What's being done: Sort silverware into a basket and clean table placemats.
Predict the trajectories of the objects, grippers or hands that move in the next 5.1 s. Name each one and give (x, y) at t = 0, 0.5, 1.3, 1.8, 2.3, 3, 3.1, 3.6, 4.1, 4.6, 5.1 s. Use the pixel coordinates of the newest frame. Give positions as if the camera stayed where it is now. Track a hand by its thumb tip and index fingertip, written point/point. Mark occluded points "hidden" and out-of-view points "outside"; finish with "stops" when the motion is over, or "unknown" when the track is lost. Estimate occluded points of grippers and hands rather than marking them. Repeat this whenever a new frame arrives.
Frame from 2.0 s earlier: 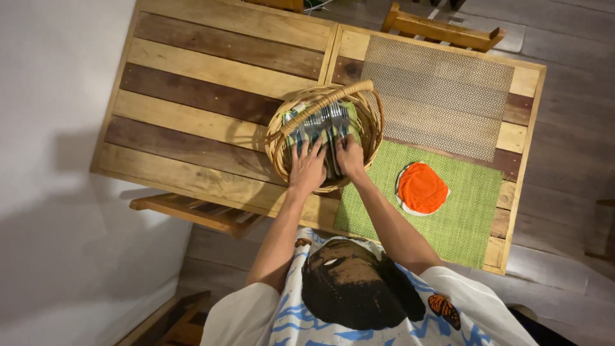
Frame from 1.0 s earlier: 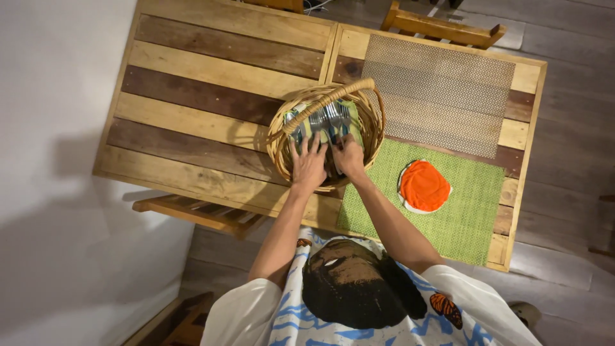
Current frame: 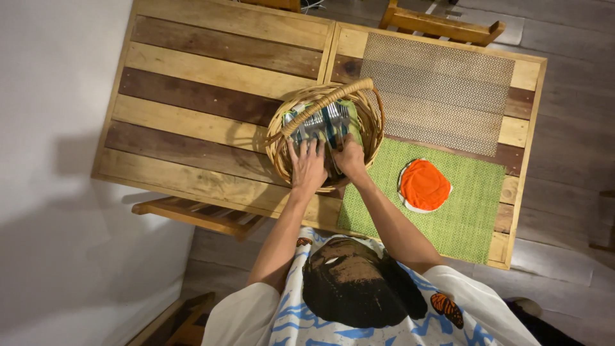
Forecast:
left hand: (319, 167)/(320, 141) (318, 165)/(323, 148) (319, 167)/(323, 146) (323, 169)/(333, 142) (331, 170)/(334, 157) (333, 162)/(336, 139) (335, 161)/(338, 134) (336, 158)/(341, 132) (335, 155)/(344, 130) (340, 140)/(335, 124) (340, 144)/(338, 125)
right hand: (332, 148)/(341, 141) (333, 151)/(341, 140) (328, 148)/(342, 142) (342, 135)/(350, 140) (356, 129)/(354, 131) (357, 128)/(356, 128) (357, 128)/(356, 128) (357, 129)/(357, 128) (358, 129)/(355, 128) (357, 130)/(355, 130) (362, 128)/(362, 128)

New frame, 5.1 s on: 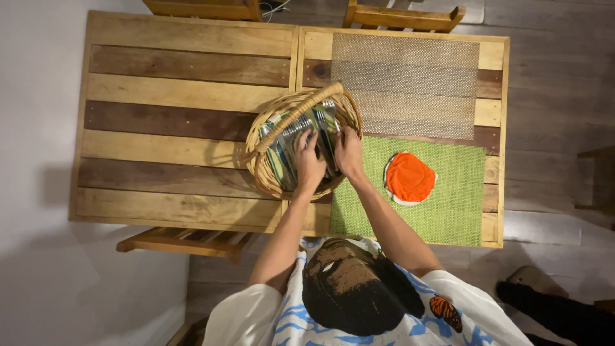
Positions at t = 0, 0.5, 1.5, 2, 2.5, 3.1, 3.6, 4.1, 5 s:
metal fork: (327, 136) (329, 135) (330, 136) (331, 135) (331, 134) (328, 135) (330, 134) (329, 132) (293, 138)
bunch of metal forks: (303, 137) (305, 138) (305, 139) (307, 138) (307, 137) (306, 138) (306, 138) (307, 136) (269, 146)
left hand: (321, 151)/(316, 132) (325, 154)/(317, 137) (320, 149)/(312, 135) (324, 153)/(318, 136) (321, 164)/(328, 139) (321, 163)/(326, 136) (326, 161)/(326, 134) (316, 163)/(322, 129) (341, 191)/(349, 184)
right hand: (340, 132)/(340, 131) (335, 135)/(335, 135) (336, 135)/(334, 135) (336, 134)/(335, 135) (337, 137)/(335, 132) (332, 138)/(329, 123) (331, 146)/(332, 130) (334, 154)/(333, 129) (356, 187)/(357, 166)

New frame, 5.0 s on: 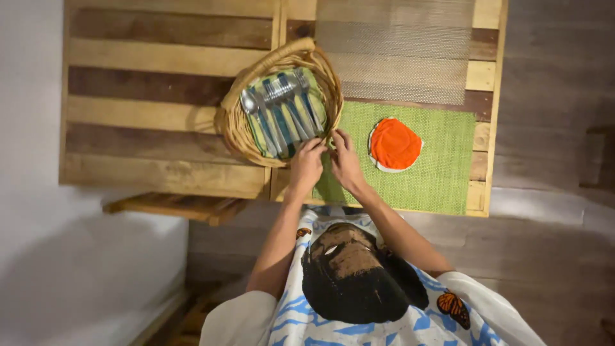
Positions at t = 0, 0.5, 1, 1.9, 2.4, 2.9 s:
wicker basket with handle: (283, 109) (247, 115) (232, 114) stops
round orange and white cloth: (395, 145) (395, 145) (387, 140) (451, 164) (457, 165) (514, 162)
left hand: (317, 155)/(325, 148) (286, 165)/(292, 155) (319, 161)/(314, 147) (374, 178)/(365, 156) (414, 189)/(398, 165) (461, 179)/(436, 167)
right hand: (333, 152)/(333, 129) (307, 167)/(301, 144) (365, 155)/(375, 132) (428, 175)/(443, 161) (439, 174)/(445, 157) (520, 157)/(509, 152)

